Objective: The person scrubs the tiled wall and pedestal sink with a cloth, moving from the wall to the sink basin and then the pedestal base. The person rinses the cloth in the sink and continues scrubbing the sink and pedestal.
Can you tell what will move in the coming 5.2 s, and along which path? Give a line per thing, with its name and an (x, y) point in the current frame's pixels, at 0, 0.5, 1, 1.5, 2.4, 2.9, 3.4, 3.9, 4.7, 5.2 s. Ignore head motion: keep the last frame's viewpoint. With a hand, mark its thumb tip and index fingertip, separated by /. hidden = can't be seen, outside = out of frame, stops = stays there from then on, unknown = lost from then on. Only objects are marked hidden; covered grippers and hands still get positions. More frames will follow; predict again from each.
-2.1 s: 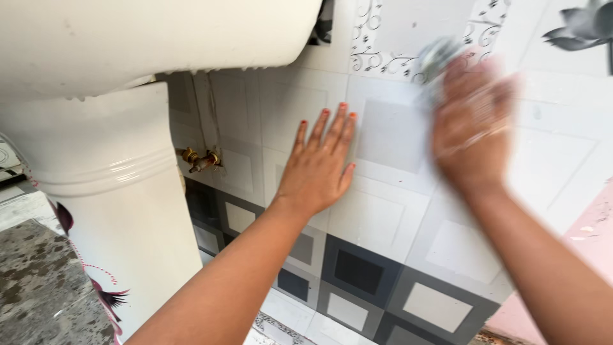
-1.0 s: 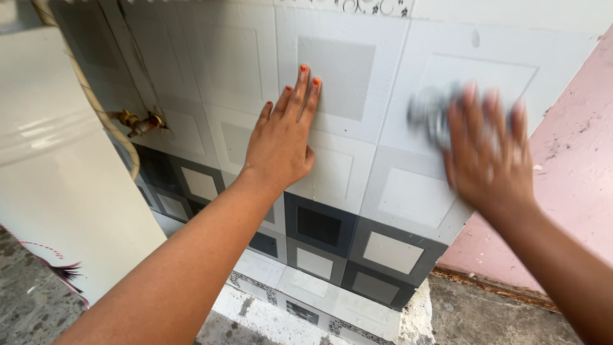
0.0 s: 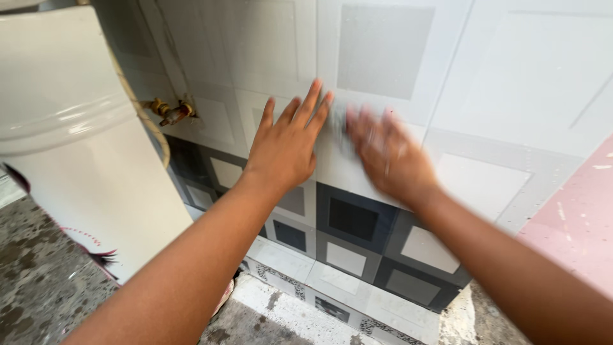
grey cleaning cloth: (345, 125) (411, 310) (351, 295) (340, 291) (258, 233) (269, 245) (268, 252) (402, 305) (384, 302) (397, 310)
left hand: (302, 150)/(328, 96) (298, 268)/(307, 235) (311, 296)/(315, 270) (313, 301)/(323, 275) (233, 267)/(232, 241) (224, 278)/(219, 252) (226, 290)/(231, 260) (303, 280)/(312, 252) (313, 302)/(320, 267) (327, 305)/(333, 268)
right hand: (368, 150)/(349, 119) (429, 334)/(412, 310) (366, 317)/(352, 295) (353, 305)/(344, 286) (260, 241)/(252, 228) (270, 258)/(255, 251) (271, 263)/(260, 250) (404, 304)/(392, 287) (384, 305)/(383, 293) (401, 309)/(402, 301)

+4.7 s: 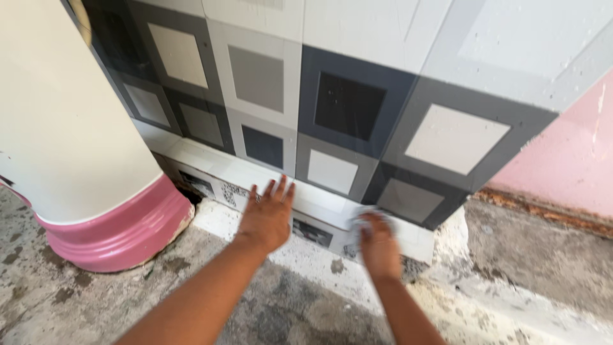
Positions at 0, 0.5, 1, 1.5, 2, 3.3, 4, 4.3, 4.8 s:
grey cleaning cloth: (364, 224) (378, 231) (431, 132) (429, 209) outside (283, 198) (277, 200) (242, 190) (266, 200)
left hand: (285, 221)/(294, 182) (300, 223)/(309, 182) (328, 123)/(365, 71) (313, 95)/(369, 46) (289, 85)/(307, 17) (159, 206)/(161, 158) (186, 212)/(185, 172) (190, 212)/(189, 173) (188, 237)/(184, 195)
right hand: (364, 227)/(364, 215) (383, 230)/(384, 222) (458, 135)/(439, 98) (467, 216)/(432, 194) outside (292, 216)/(282, 197) (297, 222)/(277, 209) (257, 206)/(241, 194) (292, 219)/(275, 207)

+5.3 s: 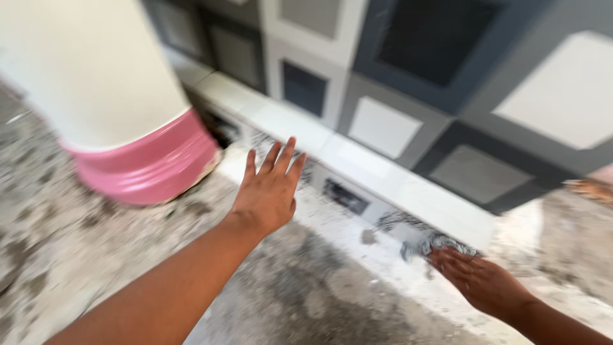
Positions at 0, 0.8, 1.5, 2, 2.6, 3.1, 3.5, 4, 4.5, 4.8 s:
grey cleaning cloth: (431, 247) (383, 200) (296, 131) (288, 147) (461, 234) (439, 213) (364, 181) (352, 160) (400, 190) (305, 140)
left hand: (288, 198)/(301, 155) (321, 210)/(332, 170) (271, 159)/(279, 122) (288, 192)/(301, 150) (349, 235)/(368, 189) (318, 205)/(332, 157) (313, 210)/(325, 164) (301, 177)/(315, 138) (294, 167)/(297, 139) (288, 168)/(289, 156)
right hand: (452, 281)/(425, 256) (396, 223)/(375, 201) (275, 154)/(276, 124) (300, 172)/(288, 150) (453, 253)/(448, 228) (458, 231)/(442, 223) (374, 199)/(368, 188) (355, 175)/(353, 167) (420, 208)/(403, 194) (322, 167)/(311, 159)

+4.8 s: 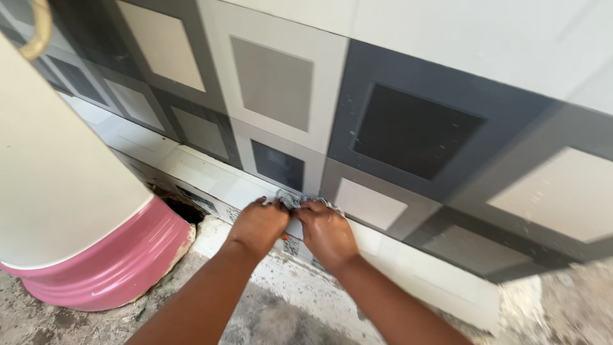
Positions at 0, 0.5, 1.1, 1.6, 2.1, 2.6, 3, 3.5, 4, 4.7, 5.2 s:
grey cleaning cloth: (292, 201) (430, 267) (227, 162) (246, 189) (329, 234) (301, 238) (435, 308) (432, 250) outside hidden hidden
left hand: (277, 233)/(277, 218) (286, 237)/(290, 209) (174, 223)/(185, 200) (167, 239)/(175, 201) (212, 245)/(216, 205) (190, 270)/(191, 227) (221, 270)/(229, 223) (323, 261)/(349, 198) (394, 113)/outside unknown
right hand: (313, 229)/(300, 221) (450, 301)/(430, 282) (216, 192)/(212, 161) (279, 215)/(239, 196) (347, 262)/(315, 244) (330, 261)/(304, 244) (470, 335)/(435, 313) (504, 280)/(444, 254) outside unknown

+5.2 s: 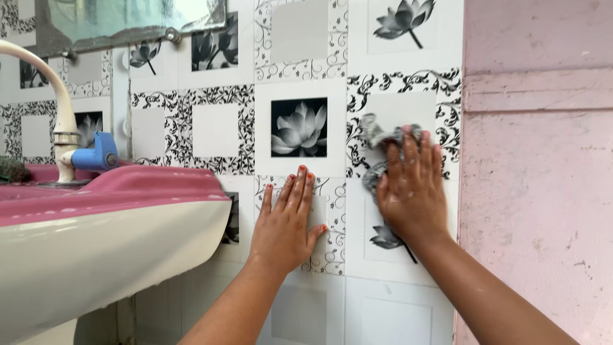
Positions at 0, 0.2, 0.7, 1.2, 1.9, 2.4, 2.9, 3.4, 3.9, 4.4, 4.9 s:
grey cleaning cloth: (385, 149) (330, 273) (273, 248) (154, 292) (250, 258) (339, 120) (289, 200) (176, 216) (118, 185) (43, 169) (141, 187)
left hand: (321, 228)/(307, 178) (292, 250)/(285, 199) (205, 321)/(214, 277) outside/(131, 335) outside/(195, 300) (243, 227)/(238, 181) (207, 208)/(215, 165) (73, 222)/(56, 180) (54, 204)/(41, 177) (47, 199)/(33, 184) (49, 202)/(29, 180)
right hand: (385, 181)/(393, 145) (351, 292)/(345, 263) (287, 274)/(284, 247) (174, 332)/(170, 302) (277, 291)/(270, 266) (338, 151)/(340, 115) (308, 217)/(303, 190) (147, 258)/(172, 231) (120, 228)/(142, 197) (74, 230)/(90, 193) (113, 226)/(140, 195)

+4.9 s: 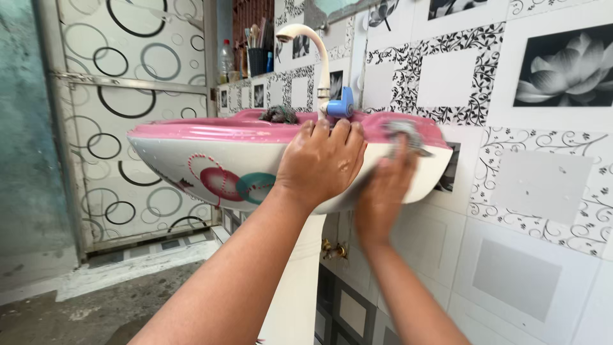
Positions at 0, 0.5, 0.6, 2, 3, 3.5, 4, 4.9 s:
grey cleaning cloth: (406, 135) (417, 163) (378, 180) (368, 139) (393, 199) (403, 222) (174, 122) hidden
left hand: (360, 145)/(350, 129) (353, 144)/(342, 144) (334, 143)/(324, 146) (222, 128)/(228, 130) (217, 130)/(227, 131) (215, 127)/(222, 130) (168, 132)/(184, 134) (159, 131)/(176, 124)
right hand: (386, 166)/(403, 143) (366, 187)/(391, 170) (330, 197)/(352, 174) (360, 168)/(374, 145) (369, 205)/(369, 183) (394, 206)/(387, 187) (164, 147)/(178, 129) (177, 132)/(184, 136)

